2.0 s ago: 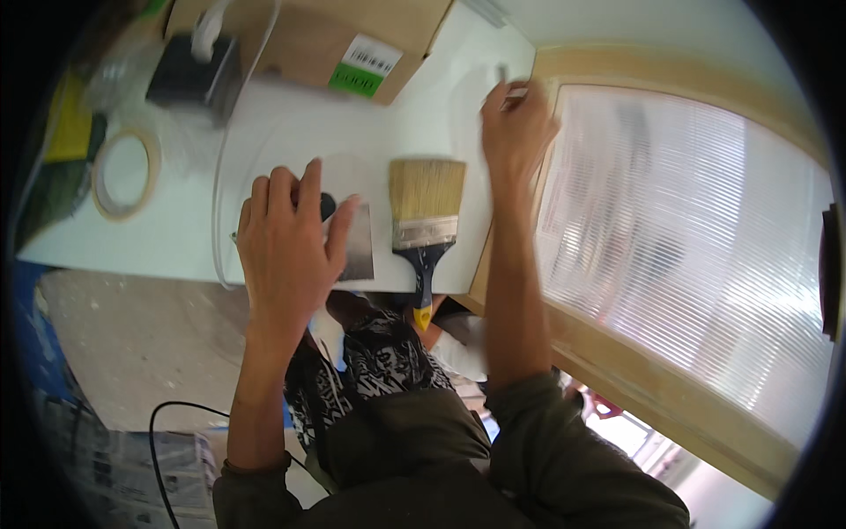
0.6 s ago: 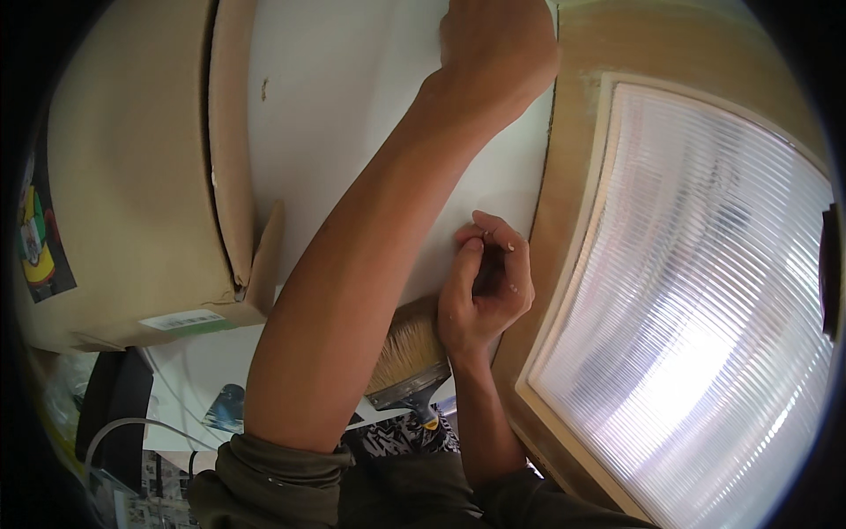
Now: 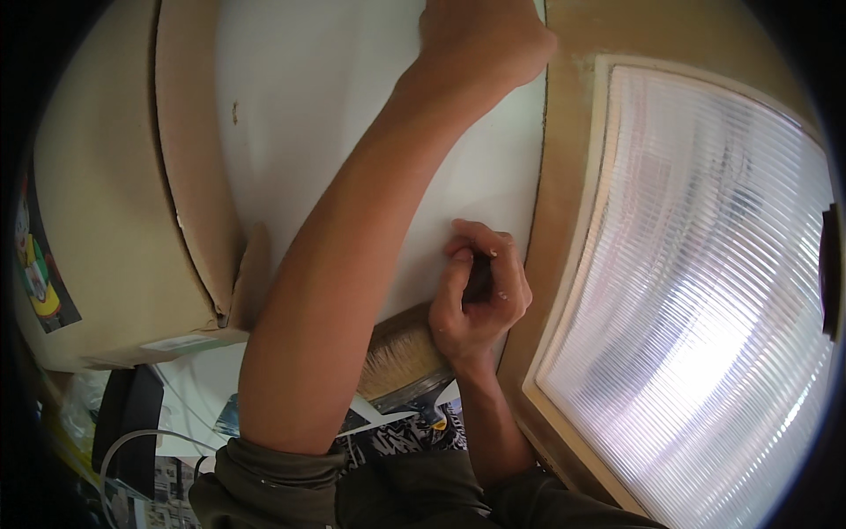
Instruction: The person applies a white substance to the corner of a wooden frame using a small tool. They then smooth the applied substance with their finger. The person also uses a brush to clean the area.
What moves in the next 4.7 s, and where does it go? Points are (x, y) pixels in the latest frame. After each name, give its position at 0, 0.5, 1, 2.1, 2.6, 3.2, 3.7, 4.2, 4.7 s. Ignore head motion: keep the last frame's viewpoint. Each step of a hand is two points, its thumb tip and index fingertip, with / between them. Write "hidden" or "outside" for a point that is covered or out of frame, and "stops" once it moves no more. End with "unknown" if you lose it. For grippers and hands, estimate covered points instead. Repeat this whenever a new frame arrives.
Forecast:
small metal utility blade: hidden (560, 33) hidden hidden (562, 21) (560, 34) (574, 49) (567, 22) (566, 21)
left hand: (528, 20)/(516, 33) (528, 34)/(519, 48) (541, 38)/(537, 54) (560, 32)/(551, 46) (541, 25)/(534, 45) (545, 33)/(534, 37) (556, 44)/(546, 60) (548, 33)/(545, 47) (550, 24)/(543, 41)
right hand: (465, 253)/(460, 225) (467, 265)/(465, 231) (475, 264)/(466, 234) (468, 278)/(463, 238) (463, 270)/(456, 232) (454, 275)/(453, 236) (463, 281)/(460, 238) stops

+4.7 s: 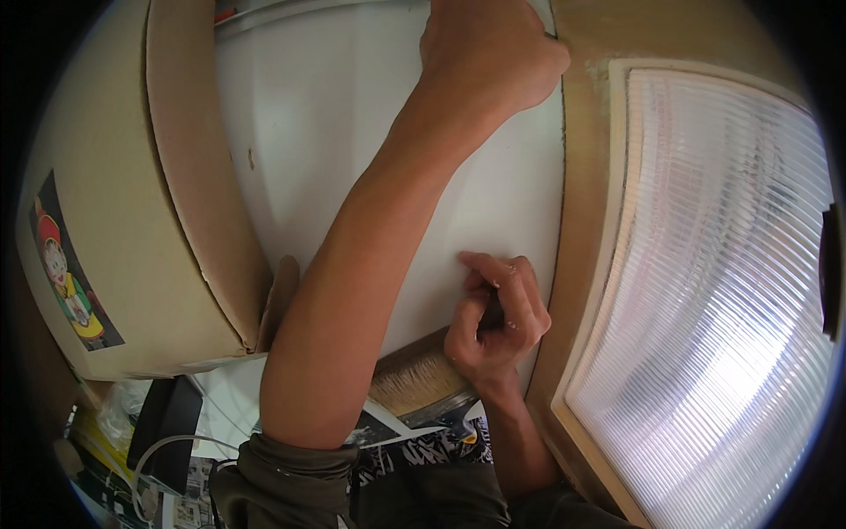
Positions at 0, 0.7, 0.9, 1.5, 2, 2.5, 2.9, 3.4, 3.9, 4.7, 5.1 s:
small metal utility blade: (551, 37) (557, 44) (558, 46) (556, 43) (554, 40) (555, 52) (555, 63) (556, 77) (551, 82) (560, 98) (560, 83)
left hand: (537, 43)/(532, 61) (545, 62)/(538, 69) (537, 59)/(535, 74) (552, 42)/(543, 59) (557, 55)/(536, 60) (572, 36)/(538, 37) (560, 49)/(539, 53) (537, 70)/(530, 78) (533, 97)/(532, 87) (523, 109)/(519, 107) (534, 99)/(523, 106)
right hand: (476, 297)/(468, 258) (482, 301)/(473, 261) (483, 302)/(474, 260) (482, 300)/(474, 259) (484, 303)/(474, 259) (483, 299)/(471, 257) (483, 301)/(471, 259) (485, 303)/(475, 259) (500, 277)/(503, 241) (501, 292)/(510, 268) (499, 301)/(499, 278)

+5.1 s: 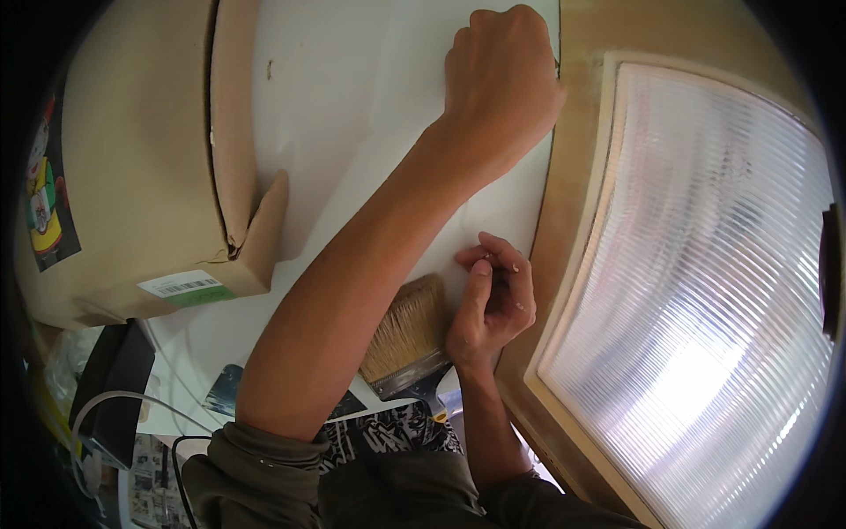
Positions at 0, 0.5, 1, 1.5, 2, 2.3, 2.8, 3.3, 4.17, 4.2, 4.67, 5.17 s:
small metal utility blade: (556, 65) (556, 76) (555, 89) hidden hidden hidden (553, 102) (558, 103) (556, 91) stops
left hand: (530, 77)/(522, 79) (529, 111)/(522, 116) (531, 115)/(522, 122) (551, 95)/(548, 104) (553, 100)/(542, 86) (534, 115)/(525, 118) (528, 119)/(524, 125) (538, 118)/(528, 122) (544, 107)/(536, 109) stops
right hand: (481, 263)/(482, 238) (479, 275)/(477, 245) (479, 280)/(476, 249) (486, 277)/(476, 249) (480, 282)/(473, 250) (476, 285)/(472, 250) (475, 284)/(471, 251) (487, 278)/(473, 261) (469, 284)/(467, 250) stops

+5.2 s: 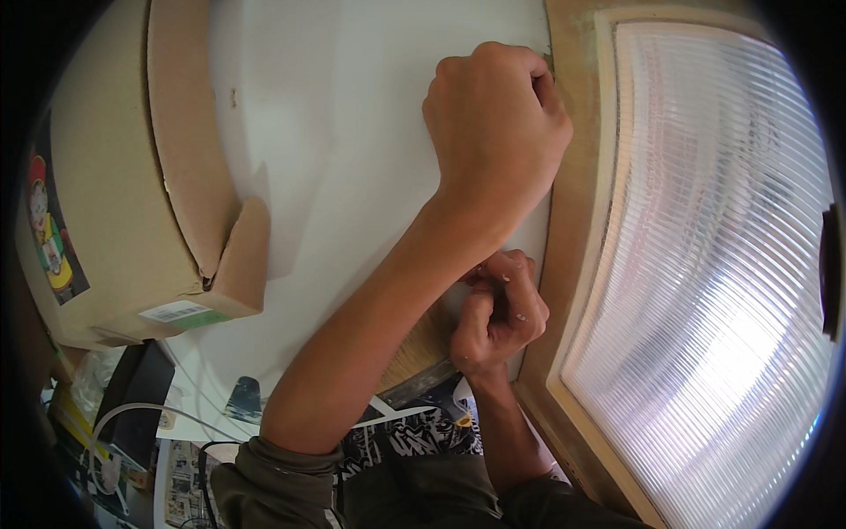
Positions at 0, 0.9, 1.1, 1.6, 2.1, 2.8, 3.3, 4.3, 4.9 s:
small metal utility blade: (547, 62) (537, 54) (540, 67) (540, 59) (539, 50) (537, 47) (539, 49) (537, 58) (538, 60)
left hand: (535, 86)/(530, 92) (536, 79)/(533, 94) (535, 86)/(528, 89) (543, 78)/(521, 72) (544, 64)/(521, 55) (546, 65)/(522, 57) (535, 66)/(518, 60) (532, 53)/(517, 59) (535, 43)/(523, 47)
right hand: (480, 289)/(472, 256) (476, 294)/(469, 261) (482, 290)/(469, 261) (475, 291)/(463, 255) (469, 289)/(461, 254) stops

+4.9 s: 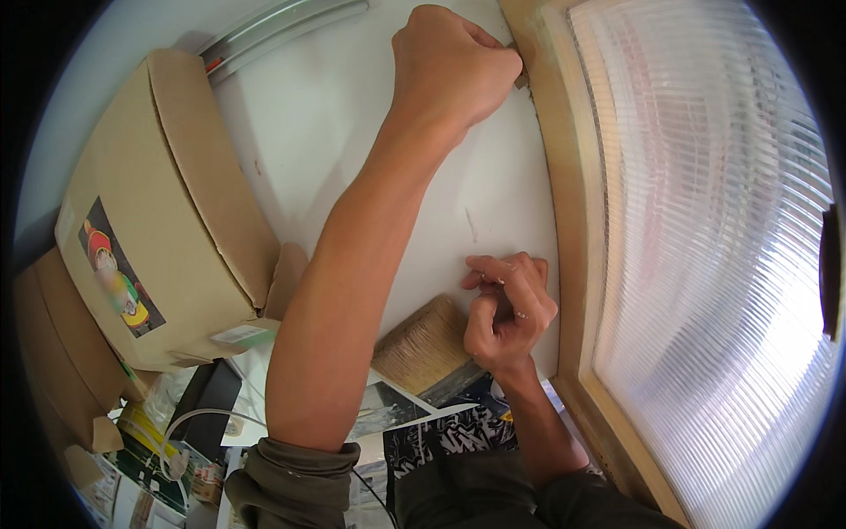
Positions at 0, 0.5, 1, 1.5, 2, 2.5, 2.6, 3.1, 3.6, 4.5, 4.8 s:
small metal utility blade: (520, 71) (522, 78) (528, 79) (531, 79) (519, 74) (507, 72) (499, 71) (523, 68) stops
left hand: (512, 57)/(504, 61) (499, 66)/(501, 67) (504, 62)/(503, 67) (519, 46)/(505, 56) (503, 59)/(493, 60) (493, 59)/(482, 63) (491, 59)/(478, 64) (509, 60)/(496, 57) (514, 58)/(492, 59) (513, 49)/(504, 56) (504, 55)/(501, 58)

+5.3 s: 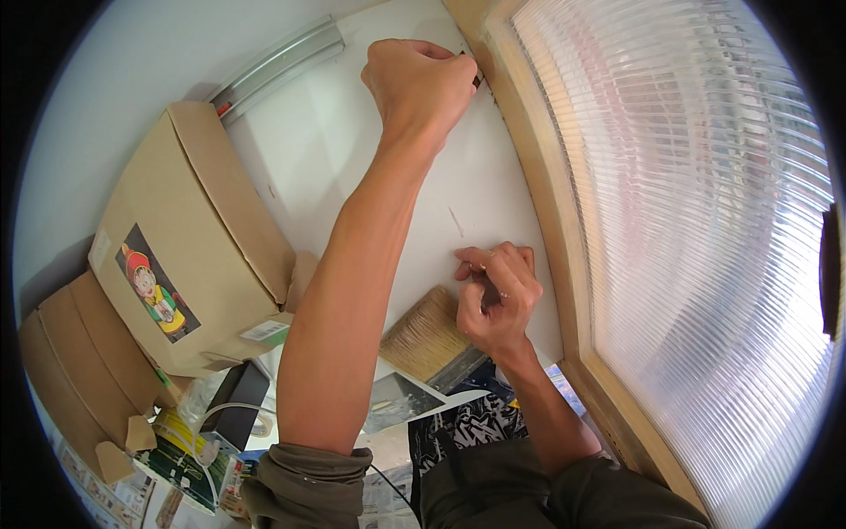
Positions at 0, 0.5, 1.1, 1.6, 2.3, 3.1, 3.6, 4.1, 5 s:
small metal utility blade: (473, 75) (462, 78) (434, 154) (412, 217) (355, 59) outside (494, 1) outside outside
left hand: (468, 71)/(461, 77) (459, 72)/(455, 79) (413, 150)/(419, 153) (403, 210)/(413, 206) (334, 138)/(354, 109) (586, 323)/(582, 309) (579, 311)/(573, 298) (578, 316)/(571, 303) (586, 320)/(583, 307)
right hand: (477, 281)/(462, 260) (480, 279)/(465, 258) (469, 134)/(488, 86) (449, 93)/(466, 74) (381, 43)/(387, 34) outside outside outside outside

